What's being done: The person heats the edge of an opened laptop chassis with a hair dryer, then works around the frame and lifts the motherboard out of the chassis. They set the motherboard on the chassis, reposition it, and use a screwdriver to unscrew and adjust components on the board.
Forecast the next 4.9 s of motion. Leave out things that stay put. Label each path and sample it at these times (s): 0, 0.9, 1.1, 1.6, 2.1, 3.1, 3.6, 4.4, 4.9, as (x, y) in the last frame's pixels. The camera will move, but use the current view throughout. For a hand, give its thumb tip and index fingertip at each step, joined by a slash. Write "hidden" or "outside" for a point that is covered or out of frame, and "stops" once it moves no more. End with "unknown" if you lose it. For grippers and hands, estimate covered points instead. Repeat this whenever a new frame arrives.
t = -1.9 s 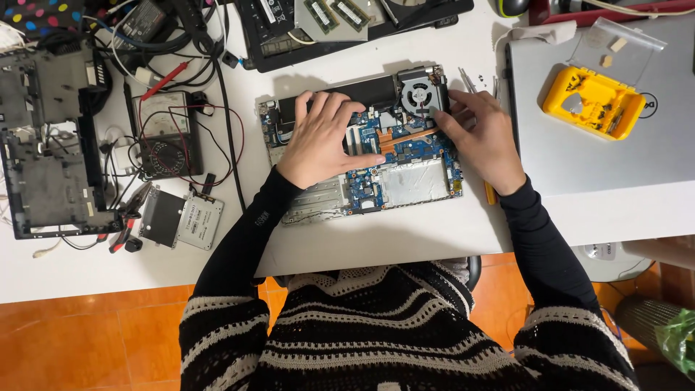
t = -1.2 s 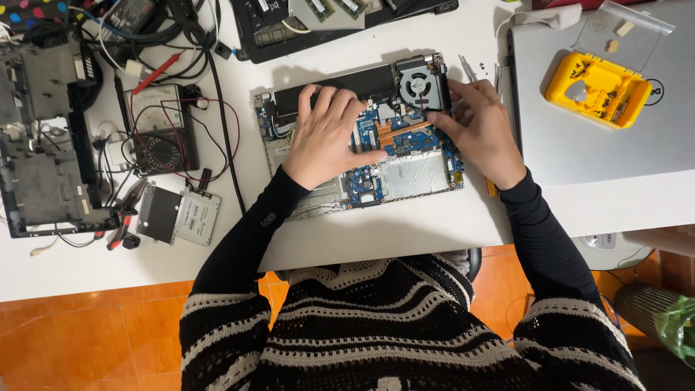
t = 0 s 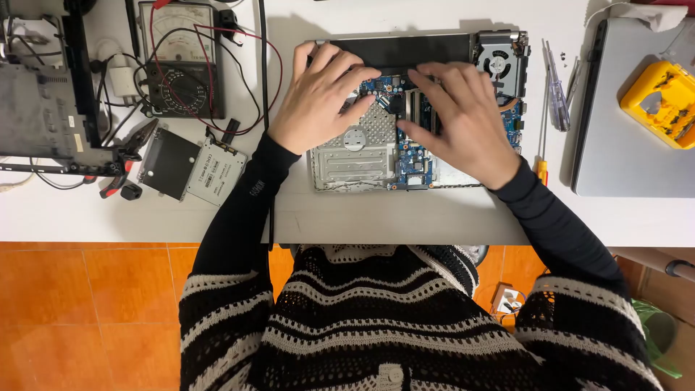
screwdriver with red and yellow handle: (544, 141) (544, 141) (556, 151) (575, 165) (454, 191) (422, 185) (419, 184) (424, 181) (435, 175)
left hand: (374, 99)/(372, 74) (378, 94)/(379, 73) (378, 98)/(378, 76) (376, 97)/(378, 74) (377, 96)/(376, 71) (379, 100)/(375, 75) (378, 102)/(375, 77) (377, 112)/(378, 83) (385, 114)/(378, 86)
right hand: (402, 126)/(416, 73) (555, 171)/(578, 164) (547, 175)/(562, 173) (573, 193)/(584, 194) (485, 223)/(491, 213) (427, 218)/(433, 215) (422, 217)/(424, 211) (426, 215)/(430, 209) (437, 208)/(444, 205)

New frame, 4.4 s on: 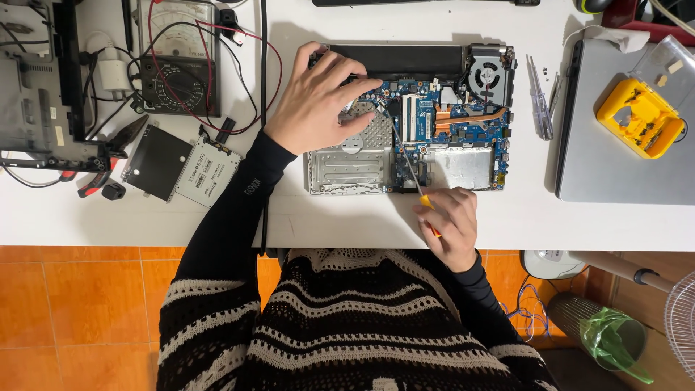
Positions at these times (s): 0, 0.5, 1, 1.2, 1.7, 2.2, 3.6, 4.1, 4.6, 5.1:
screwdriver with red and yellow handle: (417, 181) (428, 176) (433, 178) (434, 178) (434, 180) (533, 189) (597, 67) (601, 59) (599, 48) (593, 47)
small wireless card with white label: (380, 105) (379, 103) (380, 106) (380, 104) (381, 105) (385, 103) (377, 99) (377, 96) (343, 91) (335, 94)
left hand: (371, 113)/(373, 84) (379, 115)/(372, 87) (378, 113)/(375, 88) (376, 111)/(376, 92) (374, 109)/(374, 96) (366, 101)/(378, 101) (363, 102)/(372, 94) (373, 115)/(373, 100) (342, 114)/(344, 74) (340, 109)/(334, 91)
right hand: (417, 214)/(422, 208) (428, 208)/(435, 205) (433, 206)/(440, 204) (432, 204)/(441, 204) (438, 205)/(446, 202) (534, 200)/(542, 197) (601, 92)/(602, 80) (604, 86)/(604, 73) (594, 69)/(599, 67) (592, 66)/(594, 62)

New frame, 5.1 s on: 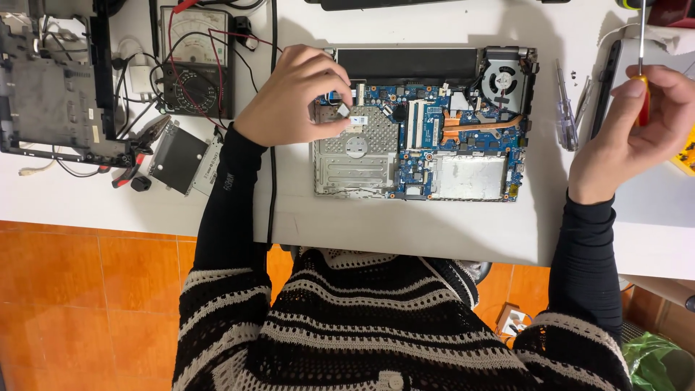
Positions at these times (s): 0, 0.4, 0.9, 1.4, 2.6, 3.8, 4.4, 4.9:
screwdriver with red and yellow handle: (641, 60) (633, 55) (648, 56) (608, 56) (567, 73) (539, 81) stops
small wireless card with white label: (343, 110) (343, 105) (348, 101) (350, 109) (372, 105) (341, 103) (344, 92) (346, 91)
left hand: (347, 125)/(342, 107) (344, 120)/(338, 104) (352, 121)/(348, 100) (356, 125)/(360, 80) (378, 113)/(373, 93) (344, 122)/(343, 101) (348, 102)/(345, 80) (347, 108)/(345, 90)
right hand: (638, 83)/(642, 78) (633, 80)/(631, 76) (645, 82)/(645, 74) (614, 88)/(611, 67) (559, 101)/(573, 76) (550, 105)/(553, 84) (548, 100)/(552, 83) (534, 91)/(543, 79)

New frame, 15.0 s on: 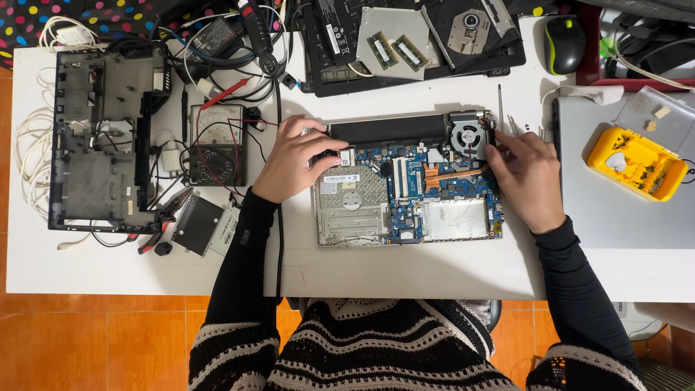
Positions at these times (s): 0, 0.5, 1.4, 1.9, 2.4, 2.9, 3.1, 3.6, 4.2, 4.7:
right hand: (490, 151)/(498, 134) (490, 151)/(498, 134) (490, 152)/(499, 136) (487, 150)/(497, 134) (484, 152)/(492, 136) (484, 153)/(494, 134) (510, 150)/(517, 142) (602, 138)/(598, 127) (516, 166)/(530, 164) (563, 143)/(561, 138)

